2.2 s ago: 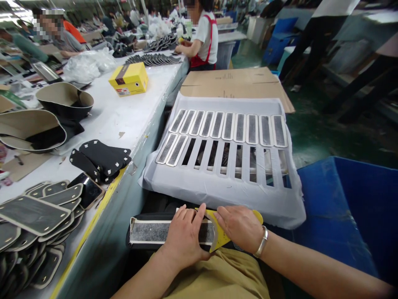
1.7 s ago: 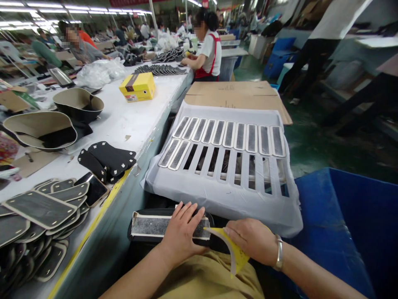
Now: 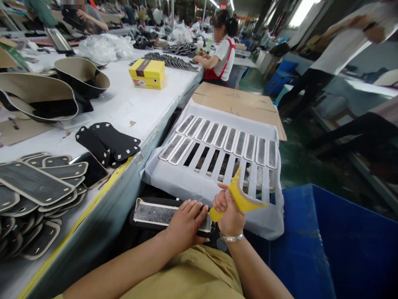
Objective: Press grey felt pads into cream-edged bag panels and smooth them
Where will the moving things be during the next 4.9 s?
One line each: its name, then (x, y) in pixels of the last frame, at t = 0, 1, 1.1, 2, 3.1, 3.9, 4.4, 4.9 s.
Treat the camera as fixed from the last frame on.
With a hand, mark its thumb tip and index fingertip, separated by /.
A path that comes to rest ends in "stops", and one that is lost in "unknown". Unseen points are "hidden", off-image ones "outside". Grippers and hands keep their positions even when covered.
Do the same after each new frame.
yellow plastic scraper: (239, 198) (233, 205) (215, 204) (215, 218) (218, 212) (154, 205) (161, 201) (154, 198)
black bag with grey felt base: (171, 216) (170, 218) (169, 217) (170, 223) (183, 232) (179, 234) (171, 227) (173, 229)
left hand: (207, 241)/(209, 209) (207, 244)/(207, 211) (207, 242)/(208, 213) (203, 246)/(201, 208) (131, 197)/(152, 191) (135, 201)/(157, 202) (129, 199)/(153, 195) (130, 195)/(156, 197)
right hand: (227, 188)/(221, 186) (225, 195)/(220, 193) (209, 196)/(206, 193) (203, 213)/(204, 206) (210, 219)/(216, 204) (155, 196)/(164, 199) (162, 194)/(168, 198) (151, 193)/(161, 196)

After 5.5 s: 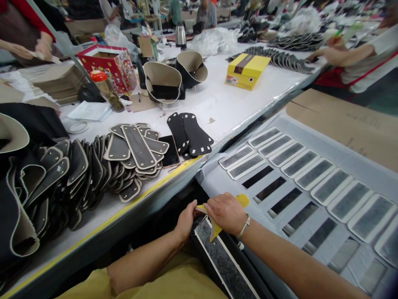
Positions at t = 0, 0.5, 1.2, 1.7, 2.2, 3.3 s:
yellow plastic scraper: (218, 218) (223, 220) (278, 280) (318, 287) (343, 291) outside
black bag with grey felt base: (223, 262) (222, 257) (236, 276) (228, 275) (235, 280) (232, 291)
left hand: (197, 200)/(206, 213) (200, 214)/(207, 218) (202, 214)/(212, 214) (203, 220)/(211, 214) outside/(260, 276) outside
right hand: (205, 205)/(211, 209) (205, 211)/(211, 214) (264, 243)/(249, 241) unknown

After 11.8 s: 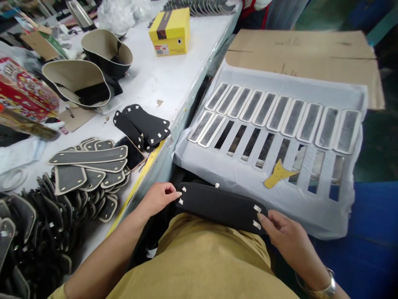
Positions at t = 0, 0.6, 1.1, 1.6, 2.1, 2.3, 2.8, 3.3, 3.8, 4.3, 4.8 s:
black bag with grey felt base: hidden hidden hidden hidden hidden hidden hidden hidden (214, 237) (201, 233) (193, 225)
black oval panel with white tabs: (220, 207) (221, 207) (217, 205) (219, 207) (220, 210) (222, 212) (223, 212) (223, 209) (221, 213) (215, 211) (211, 208)
left hand: (181, 193)/(175, 198) (187, 196)/(188, 191) (233, 226)/(236, 216) (253, 232)/(257, 220) (254, 234)/(262, 223) (253, 235)/(263, 224) (260, 238)/(267, 228) (261, 236)/(268, 225) (171, 197)/(172, 189) (178, 212)/(174, 190) (174, 201)/(174, 195)
right hand: (258, 215)/(272, 231) (259, 216)/(275, 232) (263, 217)/(275, 232) (268, 218)/(275, 236) (280, 227)/(281, 239) (276, 229)/(279, 240) (271, 227)/(277, 238) (267, 213)/(270, 218) (247, 228)/(252, 201) (207, 216)/(208, 194) (202, 213)/(204, 188)

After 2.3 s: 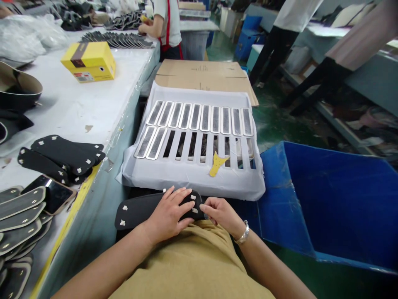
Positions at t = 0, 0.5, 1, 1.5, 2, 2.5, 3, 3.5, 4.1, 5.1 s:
black bag with grey felt base: hidden hidden hidden (153, 237) (144, 241) (134, 237) hidden hidden (142, 229) (132, 230)
black oval panel with white tabs: (159, 211) (159, 210) (161, 207) (157, 212) (154, 213) (148, 212) (149, 206) (153, 206) (150, 209) (149, 205)
left hand: (189, 218)/(194, 205) (193, 218)/(197, 207) (194, 216)/(197, 204) (100, 219)/(104, 211) (116, 231)/(112, 212) (107, 222)/(111, 216) (110, 207)/(111, 218) (114, 207)/(112, 218) (113, 211)/(111, 219) (113, 209)/(107, 218)
right hand: (201, 205)/(207, 212) (199, 205)/(206, 212) (197, 195)/(202, 198) (179, 214)/(179, 190) (149, 222)/(146, 200) (144, 221)/(141, 197) (150, 220)/(147, 193) (162, 218)/(159, 192) (162, 219)/(156, 193) (140, 219)/(136, 198)

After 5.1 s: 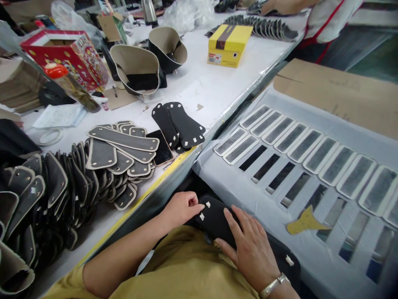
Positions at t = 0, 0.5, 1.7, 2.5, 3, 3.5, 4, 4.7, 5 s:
black bag with grey felt base: (213, 244) (209, 239) hidden (244, 267) (251, 284) (260, 291) hidden hidden hidden
black oval panel with white tabs: (243, 237) (241, 238) (239, 236) (248, 244) (244, 246) (252, 254) (257, 252) (254, 253) (252, 247)
left hand: (204, 206)/(195, 209) (203, 204)/(195, 204) (203, 208)/(201, 200) (235, 262)/(241, 237) (244, 274)/(248, 252) (259, 278)/(262, 268) (287, 295)/(286, 283) outside/(296, 283) (286, 297)/(298, 270)
right hand: (221, 237)/(226, 211) (220, 235)/(222, 212) (246, 252)/(246, 226) (281, 260)/(279, 247) (281, 261)/(278, 249) outside/(298, 263) (311, 287)/(296, 262) (307, 293)/(295, 263) (304, 279)/(292, 259)

